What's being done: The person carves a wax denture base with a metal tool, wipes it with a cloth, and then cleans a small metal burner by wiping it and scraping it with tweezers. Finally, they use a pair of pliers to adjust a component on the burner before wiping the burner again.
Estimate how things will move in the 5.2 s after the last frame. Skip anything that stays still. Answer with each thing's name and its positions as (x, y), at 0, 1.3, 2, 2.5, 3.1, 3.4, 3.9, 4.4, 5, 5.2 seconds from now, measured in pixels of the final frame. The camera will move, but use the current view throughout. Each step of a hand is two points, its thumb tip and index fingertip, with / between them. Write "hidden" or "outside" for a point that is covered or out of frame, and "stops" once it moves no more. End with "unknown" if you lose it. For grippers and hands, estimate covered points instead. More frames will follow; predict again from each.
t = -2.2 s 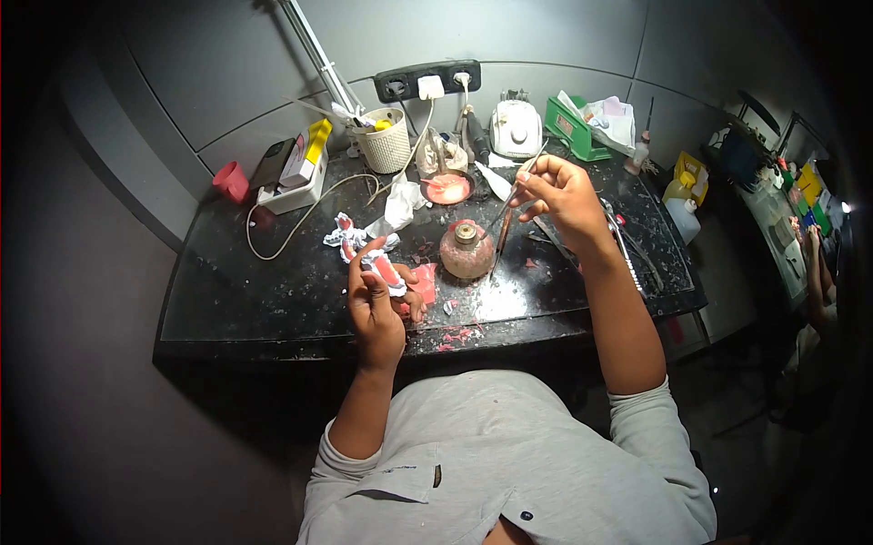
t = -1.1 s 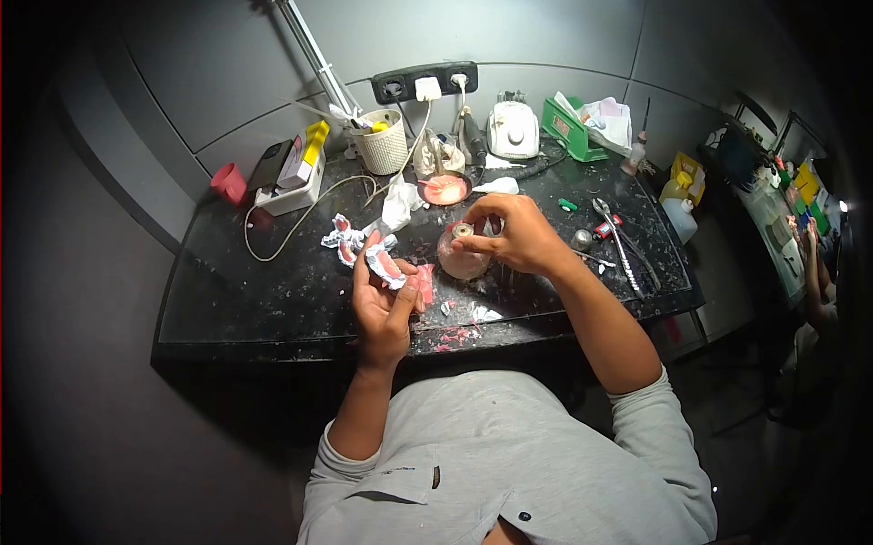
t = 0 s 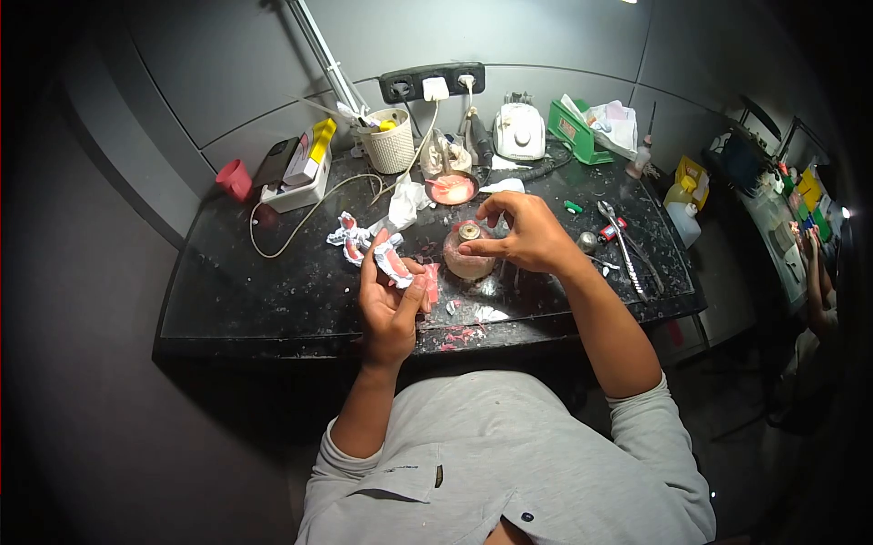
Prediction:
white dental cast with pink wax denture and teeth: (393, 262) (402, 271) (435, 312) (436, 328) (444, 329) stops
thin metal wax carver: (518, 272) (518, 272) (515, 238) (530, 239) (565, 204) (545, 254) (514, 297) (516, 303) (528, 311) (530, 311)
left hand: (422, 273)/(386, 228) (399, 266)/(399, 233) (422, 346)/(431, 262) (406, 362)/(441, 279) (424, 361)/(444, 278) (433, 357)/(447, 281) (431, 352)/(447, 283) (442, 356)/(441, 285) (446, 355)/(448, 284) (445, 355)/(448, 281)
right hand: (466, 249)/(484, 215) (573, 213)/(585, 207) (535, 268)/(539, 265) (558, 262)/(562, 262) (572, 232)/(566, 233) (527, 306)/(532, 285) (485, 328)/(486, 311) stops

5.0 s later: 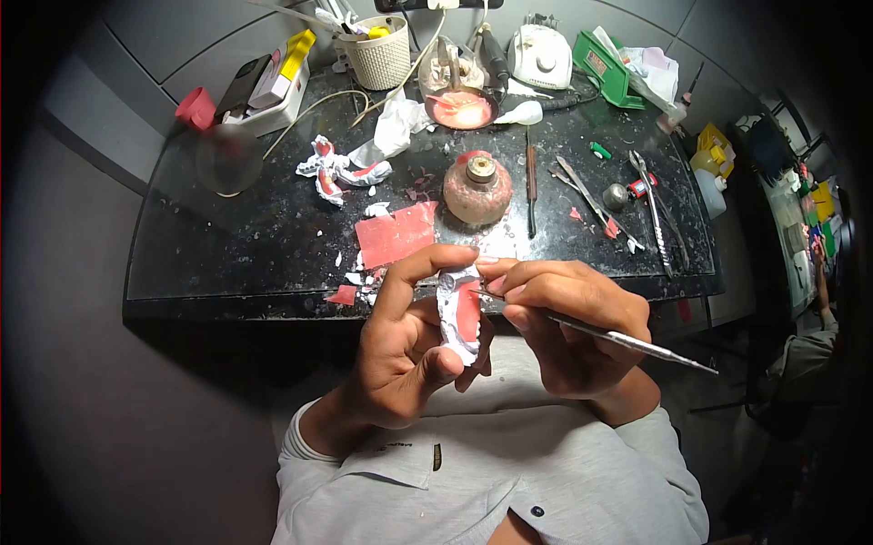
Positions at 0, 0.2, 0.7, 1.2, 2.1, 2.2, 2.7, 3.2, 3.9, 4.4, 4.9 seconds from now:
white dental cast with pink wax denture and teeth: (461, 315) (460, 316) (436, 301) (339, 357) (296, 434) (274, 404) (270, 164) (257, 160) (257, 179) (221, 170) (271, 163)
white dental cast with pink wax: (322, 170) (322, 170) (322, 170) (322, 170) (322, 170) (322, 170) (322, 170) (298, 179) (301, 189) (267, 180) (300, 174)
curved white dental cast with pink wax: (364, 173) (364, 173) (364, 173) (364, 173) (364, 173) (364, 173) (364, 173) (340, 184) (363, 186) (364, 185) (304, 111)
thin metal wax carver: (597, 331) (600, 330) (657, 258) (587, 213) (587, 231) stops
left hand: (456, 366)/(456, 243) (456, 369)/(456, 239) (426, 290)/(438, 236) (324, 325)/(328, 303) (322, 392)/(301, 349) (313, 349)/(288, 319) (339, 186)/(297, 141) (306, 180)/(283, 152) (300, 190)/(278, 172) (256, 165)/(254, 168) (282, 141)/(318, 125)
right hand: (505, 312)/(506, 289) (508, 312)/(508, 292) (606, 253)/(596, 244) (582, 234)/(611, 255) (564, 340)/(579, 326) (500, 361)/(520, 345) (386, 276)/(395, 249) (311, 211)/(341, 163) (342, 194)/(361, 163) (352, 187)/(354, 166) (280, 174)/(280, 123)

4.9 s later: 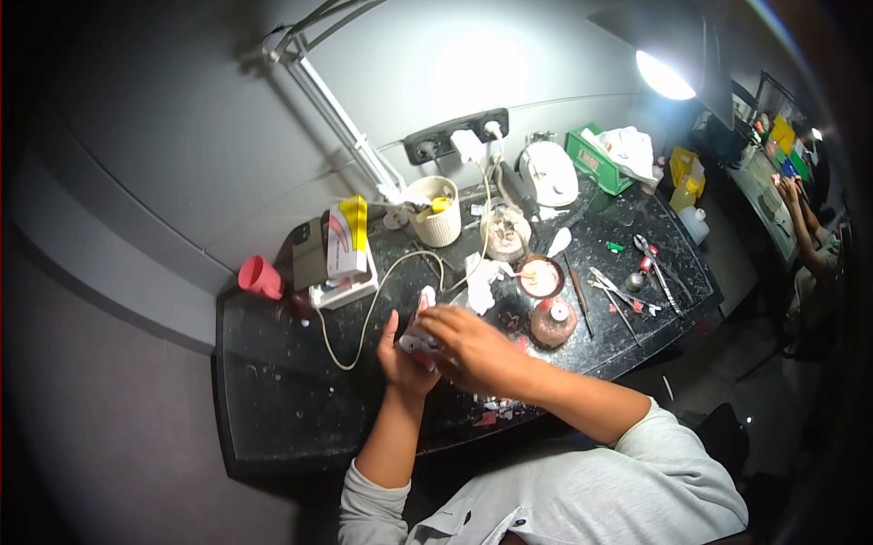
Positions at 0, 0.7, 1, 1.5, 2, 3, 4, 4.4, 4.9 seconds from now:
white dental cast with pink wax denture and teeth: (413, 347) (412, 354) (419, 354) (422, 361) (423, 370) stops
white dental cast with pink wax: (426, 343) (411, 330) (407, 326) (401, 332) (407, 336) stops
curved white dental cast with pink wax: (427, 302) (438, 277) stops
crumpled white tissue cloth: (482, 282) (482, 282) (482, 282) (482, 282) (482, 282) (525, 322) (573, 317) (624, 321) (619, 332)
left hand: (388, 314)/(424, 301) (393, 330)/(410, 304) (419, 327)/(408, 302) (417, 334)/(405, 307) (426, 333)/(414, 312) (521, 355)/(525, 345) (542, 342)/(530, 323) (551, 348)/(533, 317) (550, 347)/(533, 314)
right hand: (430, 357)/(417, 319) (540, 384)/(532, 367) (578, 337)/(581, 320) (549, 325)/(563, 300) (581, 347)/(602, 273) (660, 350)/(658, 331) (564, 340)/(567, 324) (631, 320)/(624, 319) (637, 319)/(619, 311)

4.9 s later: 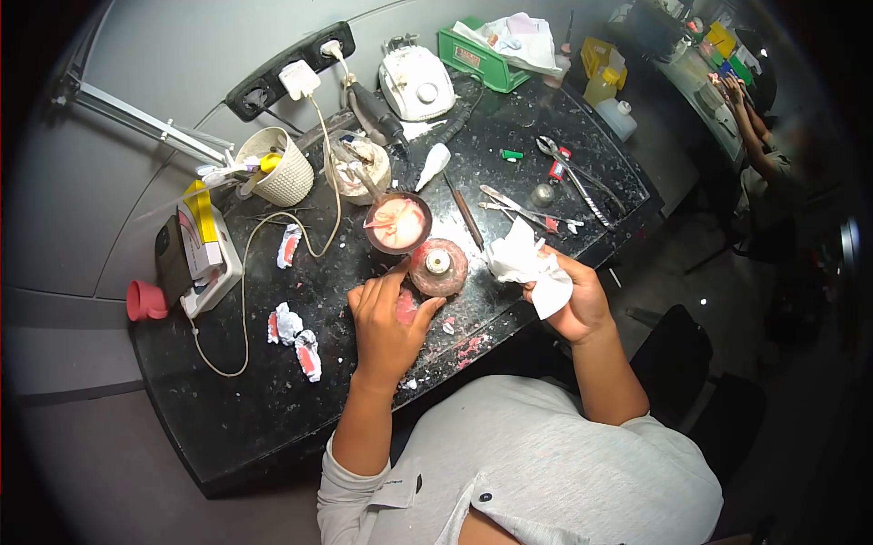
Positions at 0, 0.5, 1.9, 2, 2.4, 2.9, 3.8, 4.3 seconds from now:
crumpled white tissue cloth: (529, 267) (516, 284) (515, 279) (509, 260) (434, 257) (453, 243) (459, 252) (448, 267)
left hand: (441, 299)/(409, 264) (457, 316)/(432, 275) (468, 301)/(424, 265) (470, 299)/(428, 264) (457, 310)/(426, 283) (452, 312)/(417, 269) (456, 304)/(427, 272) (447, 306)/(424, 280)
right hand: (550, 248)/(525, 240) (535, 264)/(515, 262) (530, 294)/(519, 257) (518, 277)/(514, 239) (463, 284)/(441, 253) (485, 264)/(471, 238) (469, 299)/(456, 261) (461, 299)/(440, 266)

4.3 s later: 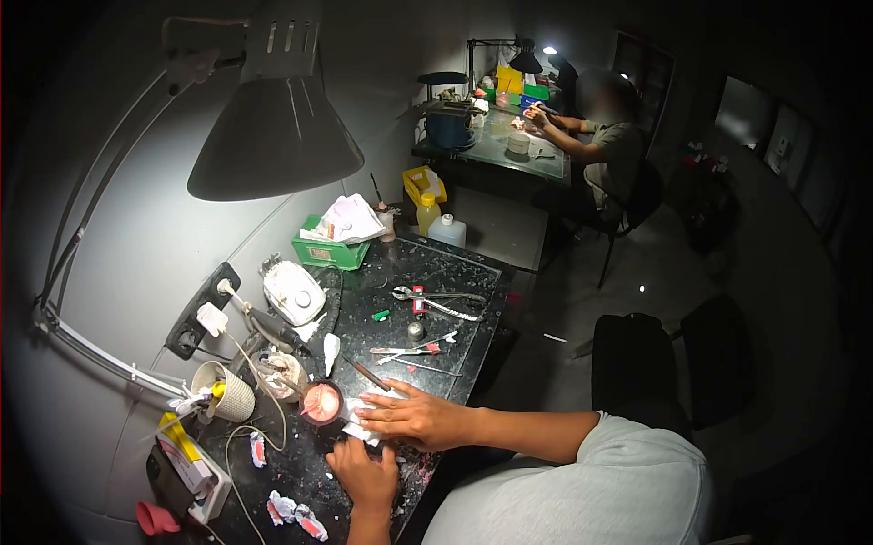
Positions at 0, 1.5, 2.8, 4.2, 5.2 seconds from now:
right hand: (392, 432)/(362, 417) (397, 438)/(370, 429) (374, 442)/(358, 420) stops

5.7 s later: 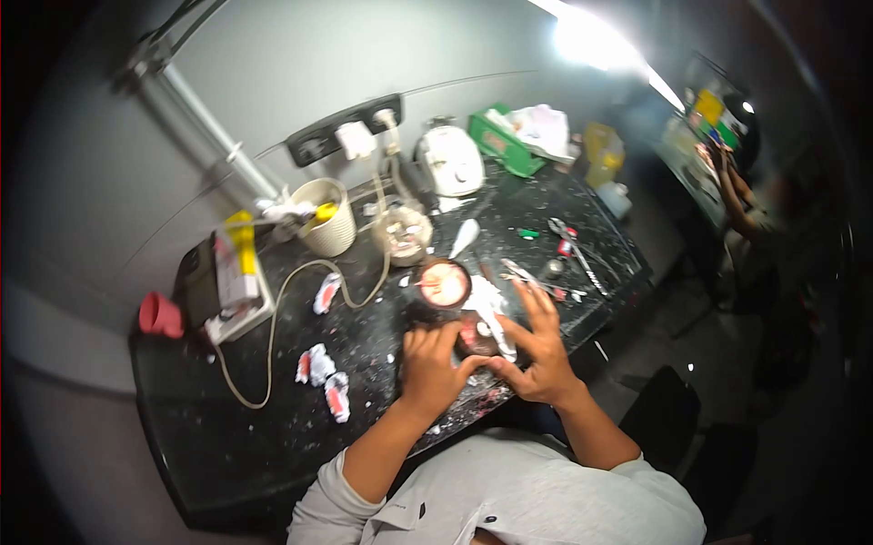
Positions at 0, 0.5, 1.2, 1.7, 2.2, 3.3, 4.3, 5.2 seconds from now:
crumpled white tissue cloth: (491, 311) (427, 333) (456, 349) (503, 349) (502, 361) (518, 330) stops
right hand: (488, 359)/(494, 313) (483, 361)/(475, 327) (485, 358)/(480, 338) (561, 307)/(545, 297) (532, 345)/(526, 332) (487, 347)/(502, 295) (484, 338)/(490, 299) (586, 277)/(601, 251)

